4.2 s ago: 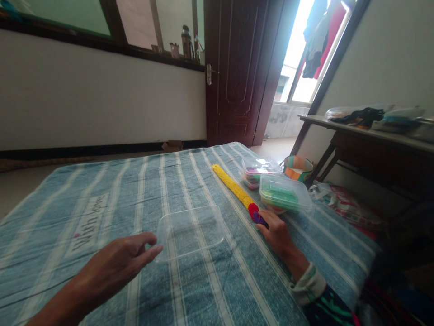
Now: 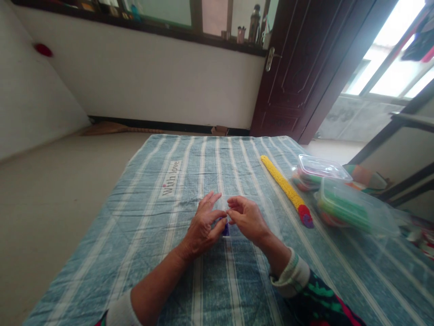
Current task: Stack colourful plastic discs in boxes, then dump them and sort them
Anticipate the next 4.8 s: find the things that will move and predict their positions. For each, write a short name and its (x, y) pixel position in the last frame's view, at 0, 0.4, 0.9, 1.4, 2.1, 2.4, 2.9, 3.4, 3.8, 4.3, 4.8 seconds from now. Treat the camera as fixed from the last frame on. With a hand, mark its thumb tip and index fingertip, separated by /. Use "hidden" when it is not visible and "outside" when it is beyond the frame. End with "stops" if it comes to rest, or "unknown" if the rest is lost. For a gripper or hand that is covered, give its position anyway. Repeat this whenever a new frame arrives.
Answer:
small bunch of purple discs: (307, 221) (307, 221) (306, 216) (305, 216) (264, 217) (231, 218) (232, 223) (233, 227) stops
right hand: (228, 213)/(225, 205) (237, 212)/(233, 209) (305, 219)/(305, 218) (304, 220)/(305, 221) (271, 219)/(271, 230) (237, 220)/(236, 226) (231, 228)/(229, 235) (237, 226)/(228, 221) (238, 223)/(230, 225) (237, 225)/(232, 229) (232, 219)/(229, 228)

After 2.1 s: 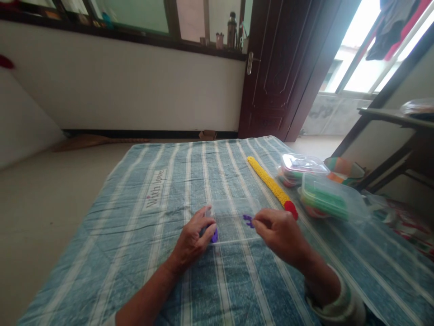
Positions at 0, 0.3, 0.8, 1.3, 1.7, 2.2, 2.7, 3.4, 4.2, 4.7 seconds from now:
small bunch of purple discs: (248, 220) (219, 224) (220, 229) (221, 233) (218, 234) (218, 234) (218, 234) (222, 238) (221, 238) (215, 231)
left hand: (214, 226)/(217, 227) (213, 225)/(218, 227) (214, 227)/(219, 230) (215, 227)/(220, 228) (214, 228)/(220, 229) (214, 228)/(220, 229) (216, 232)/(221, 228) (216, 234)/(220, 229) stops
right hand: (255, 221)/(256, 231) (224, 225)/(225, 231) (219, 234)/(218, 242) (225, 232)/(216, 228) (227, 228)/(219, 231) (225, 230)/(220, 235) (220, 225)/(217, 235) (225, 237)/(219, 234) (229, 237)/(225, 237) (222, 238)/(222, 236)

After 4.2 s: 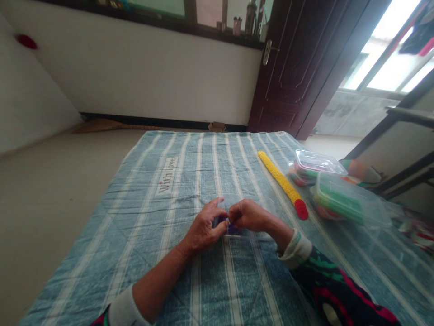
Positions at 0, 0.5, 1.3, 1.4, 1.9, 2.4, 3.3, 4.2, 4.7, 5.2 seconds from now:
small bunch of purple discs: (230, 227) (224, 220) (226, 221) (226, 220) (226, 220) (226, 221) (226, 221) (227, 222) (224, 219) (221, 218)
stack of red discs: (302, 209) (302, 209) (302, 209) (301, 208) (297, 203) (298, 204) (295, 214) (244, 224) (231, 223) (230, 223)
left hand: (226, 223)/(229, 220) (227, 225)/(229, 219) (224, 218)/(226, 217) (224, 218)/(227, 216) (224, 217)/(227, 216) (224, 219)/(227, 218) (224, 219)/(227, 217) (223, 222)/(228, 220) (225, 222)/(231, 217) (222, 226)/(230, 210)
right hand: (236, 227)/(233, 227) (230, 228)/(230, 226) (274, 199)/(271, 203) (290, 205)/(283, 205) (304, 206)/(293, 203) (304, 205)/(296, 204) (298, 216)/(296, 217) (244, 232)/(239, 226) (235, 222)/(230, 225) (231, 223)/(225, 218)

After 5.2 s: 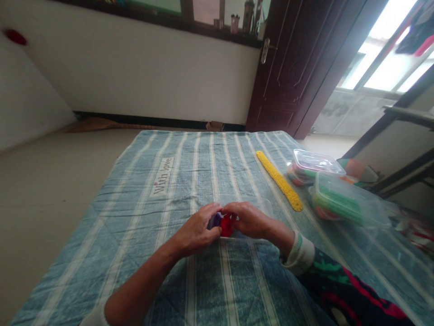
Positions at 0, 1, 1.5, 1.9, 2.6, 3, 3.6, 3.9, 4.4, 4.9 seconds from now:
bunch of yellow discs: (297, 205) (297, 205) (297, 205) (297, 205) (297, 205) hidden hidden hidden hidden (288, 194)
left hand: (219, 228)/(227, 212) (221, 228)/(223, 223) (224, 230)/(225, 222) (227, 229)/(225, 221) stops
right hand: (228, 225)/(222, 220) (227, 224)/(221, 218) (229, 226)/(220, 218) (225, 223)/(220, 216) (239, 208)/(235, 202) (290, 196)/(282, 195) (290, 197)/(286, 197) stops

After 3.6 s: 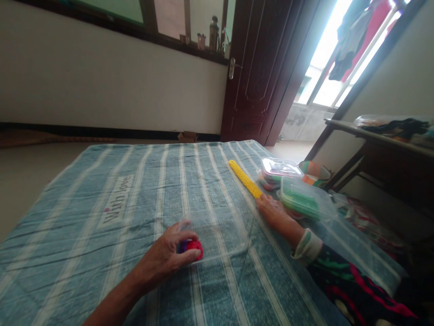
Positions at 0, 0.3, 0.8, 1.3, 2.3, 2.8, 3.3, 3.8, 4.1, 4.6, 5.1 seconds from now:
bunch of yellow discs: hidden hidden hidden (261, 203) (212, 246) (206, 252) (203, 251) (203, 248) (206, 250) (209, 252) (212, 255)
left hand: (200, 251)/(200, 243) (200, 252)/(200, 243) (200, 251)/(200, 245) (201, 251)/(200, 245) (203, 257)/(202, 248) (200, 259)/(204, 247) (200, 256)/(203, 241) (204, 252)/(208, 241) (208, 267)/(210, 246) (206, 254)/(215, 242) (204, 253)/(213, 250)
right hand: (263, 206)/(259, 206) (262, 206)/(259, 208) (263, 206)/(259, 206) (261, 204)/(260, 206) (215, 245)/(211, 248) (211, 252)/(198, 258) (207, 257)/(194, 245) (202, 263)/(197, 246) (205, 256)/(199, 244) (214, 245)/(196, 236) (259, 196)/(253, 198)

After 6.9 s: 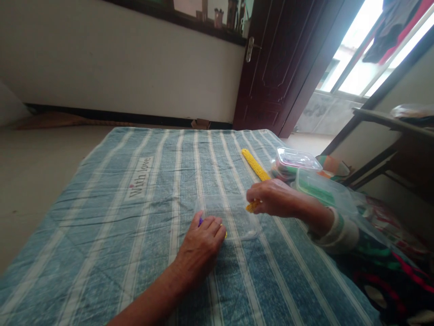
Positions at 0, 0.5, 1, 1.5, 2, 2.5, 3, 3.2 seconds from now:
bunch of yellow discs: (252, 206) (230, 229) (228, 229) (229, 230) (229, 224) (231, 228) stops
left hand: (219, 234)/(223, 234) (221, 234)/(225, 233) (219, 234)/(225, 227) (220, 234)/(228, 225) (219, 234)/(230, 227) (222, 234)/(229, 231) stops
right hand: (256, 211)/(254, 206) (234, 231)/(224, 227) (233, 235)/(222, 229) (233, 229)/(222, 224) (226, 227)/(223, 224) (258, 191)/(253, 186) (272, 184)/(264, 178) (271, 185)/(265, 180)

